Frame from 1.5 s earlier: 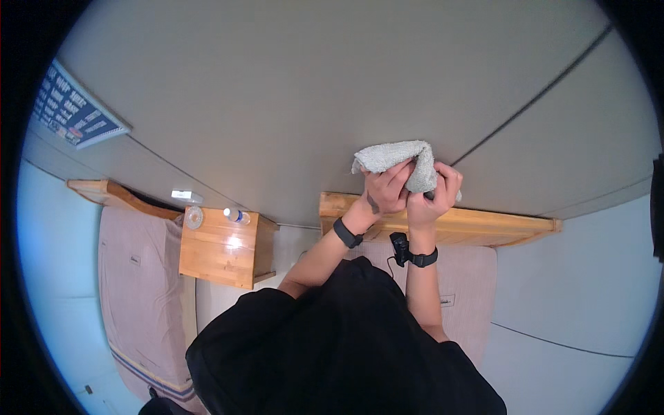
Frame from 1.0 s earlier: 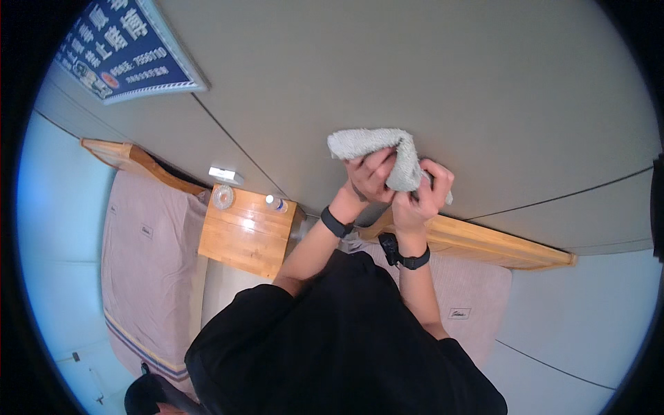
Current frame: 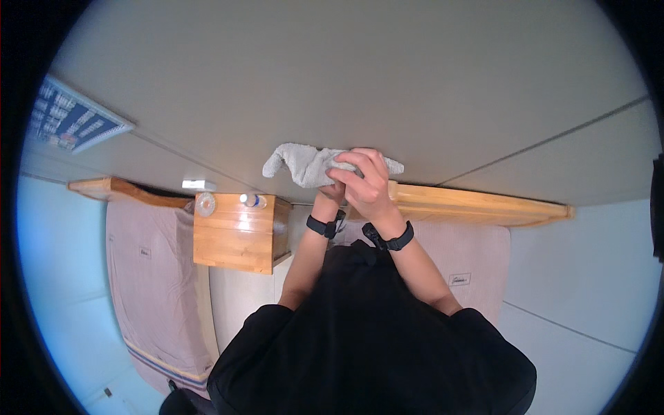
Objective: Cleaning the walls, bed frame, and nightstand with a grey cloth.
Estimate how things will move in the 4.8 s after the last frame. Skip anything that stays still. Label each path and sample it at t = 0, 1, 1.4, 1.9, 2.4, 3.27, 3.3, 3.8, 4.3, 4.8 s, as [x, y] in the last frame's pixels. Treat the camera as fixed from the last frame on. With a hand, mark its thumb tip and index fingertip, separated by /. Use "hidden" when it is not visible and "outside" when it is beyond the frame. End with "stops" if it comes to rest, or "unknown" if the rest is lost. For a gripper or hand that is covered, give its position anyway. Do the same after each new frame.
grey cloth: [313, 164] [413, 166] [345, 165] [303, 173] [384, 178] [457, 193] [456, 192] [445, 191] [421, 194] [416, 195]
left hand: [343, 171]/[340, 163] [414, 183]/[420, 168] [353, 180]/[348, 167] [321, 188]/[313, 176] [372, 194]/[387, 182] [446, 211]/[462, 194] [444, 211]/[460, 194] [425, 212]/[440, 197] [397, 213]/[413, 191] [396, 208]/[411, 192]
right hand: [342, 180]/[333, 172] [421, 182]/[428, 184] [357, 184]/[361, 182] [328, 186]/[328, 183] [397, 193]/[396, 189] [471, 203]/[473, 193] [470, 204]/[471, 193] [453, 204]/[455, 192] [432, 201]/[432, 194] [424, 204]/[423, 201]

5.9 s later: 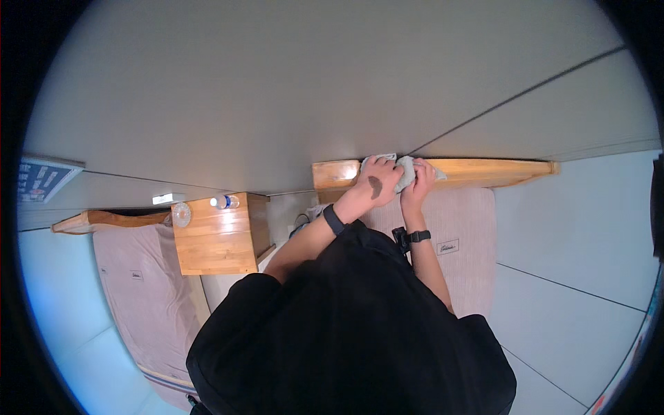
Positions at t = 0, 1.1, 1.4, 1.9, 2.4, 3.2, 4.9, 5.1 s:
grey cloth: [405, 168] [127, 136] [145, 112] [481, 52] [515, 85] [278, 164] [128, 143] [108, 156]
left hand: [390, 185]/[395, 177] [142, 142]/[107, 154] [173, 135]/[116, 116] [392, 108]/[432, 57] [455, 127]/[508, 98] [253, 179]/[241, 157] [155, 162]/[123, 135] [131, 176]/[107, 151]
right hand: [409, 171]/[411, 168] [140, 140]/[120, 147] [202, 109]/[154, 100] [552, 83]/[572, 73] [557, 113]/[579, 99] [339, 151]/[320, 141] [175, 166]/[122, 159] [136, 174]/[99, 172]

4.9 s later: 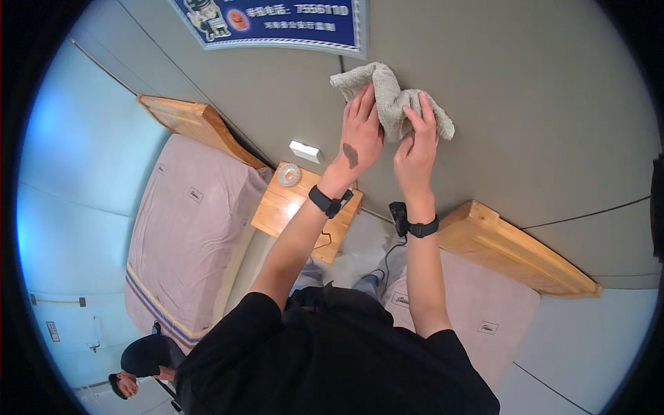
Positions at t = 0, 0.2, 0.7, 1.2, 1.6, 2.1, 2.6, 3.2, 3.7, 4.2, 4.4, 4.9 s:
grey cloth: [390, 99] [353, 90] [258, 75] [295, 80] [358, 96] [394, 98] [336, 36] [223, 42] [280, 5] [341, 64] [328, 85] [313, 150]
left hand: [380, 121]/[383, 90] [341, 114]/[345, 85] [264, 97]/[259, 74] [294, 101]/[289, 78] [333, 110]/[343, 96] [365, 108]/[381, 97] [321, 64]/[330, 36] [241, 53]/[228, 34] [284, 34]/outside [320, 80]/[328, 60] [308, 92]/[316, 81] [296, 157]/[304, 149]
right hand: [414, 134]/[406, 106] [374, 117]/[362, 93] [265, 90]/[252, 77] [304, 92]/[293, 80] [378, 116]/[369, 98] [425, 131]/[430, 114] [359, 55]/[345, 30] [229, 48]/[219, 38] [300, 11]/outside [349, 73]/[351, 64] [342, 100]/[337, 88] [324, 160]/[319, 146]

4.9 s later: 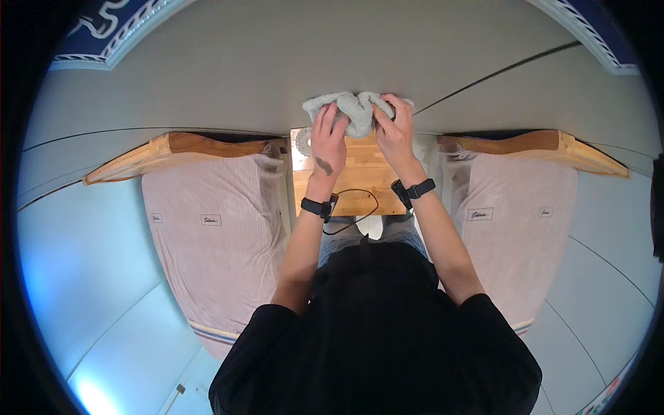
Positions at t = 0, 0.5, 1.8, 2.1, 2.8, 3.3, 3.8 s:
grey cloth: [358, 111] [340, 122] [359, 212] [367, 181] [310, 186] [350, 206] [375, 166]
left hand: [336, 130]/[344, 116] [328, 140]/[334, 125] [343, 223]/[349, 212] [351, 202]/[360, 187] [305, 200]/[302, 184] [342, 217]/[343, 202] [363, 175]/[366, 160]
right hand: [380, 119]/[370, 104] [357, 135]/[349, 115] [373, 218]/[365, 202] [390, 199]/[387, 184] [314, 203]/[310, 188] [359, 219]/[354, 206] [386, 174]/[381, 161]

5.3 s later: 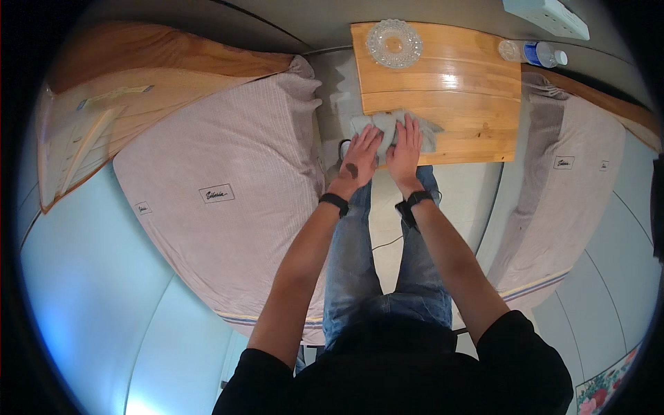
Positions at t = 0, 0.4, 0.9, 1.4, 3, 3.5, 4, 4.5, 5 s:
grey cloth: [390, 131] [386, 143] [462, 80] [475, 159] [374, 110] [373, 132] [349, 214] [292, 329] [74, 282]
left hand: [369, 158]/[380, 133] [378, 172]/[381, 149] [447, 97]/[452, 74] [461, 175]/[471, 159] [370, 142]/[371, 117] [370, 159]/[359, 138] [336, 227]/[337, 212] [292, 349]/[274, 332] [117, 315]/[81, 311]
right hand: [393, 146]/[396, 121] [399, 153]/[393, 133] [475, 93]/[471, 71] [480, 180]/[484, 159] [388, 119]/[374, 100] [381, 140]/[368, 121] [366, 204]/[349, 193] [316, 317]/[289, 308] [103, 260]/[60, 252]

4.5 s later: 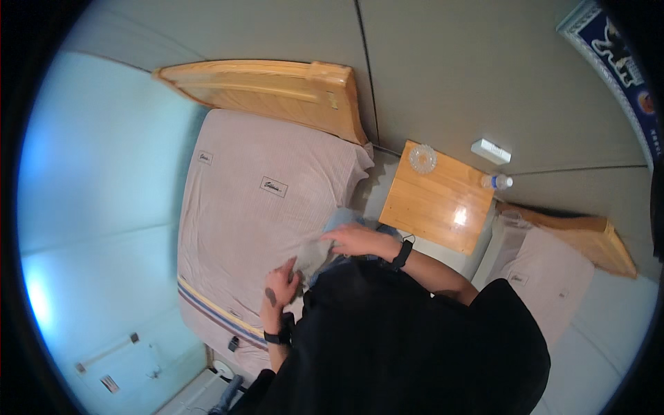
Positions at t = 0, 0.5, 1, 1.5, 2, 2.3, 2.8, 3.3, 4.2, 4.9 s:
grey cloth: [311, 256] [305, 121] [326, 83] [304, 83] [303, 81] [320, 81] [324, 83] [320, 83] [308, 79] [340, 112]
left hand: [298, 273]/[295, 256] [276, 151]/[281, 127] [304, 98]/[314, 76] [291, 97]/[297, 76] [290, 95]/[295, 75] [306, 97]/[312, 74] [312, 99]/[320, 76] [305, 90]/[313, 78] [298, 83]/[302, 72] [318, 126]/[331, 111]
right hand: [334, 252]/[321, 240] [337, 132]/[338, 115] [337, 97]/[338, 77] [313, 98]/[309, 79] [313, 92]/[306, 78] [336, 96]/[326, 78] [347, 104]/[337, 81] [332, 100]/[327, 84] [324, 92]/[315, 77] [349, 125]/[342, 114]

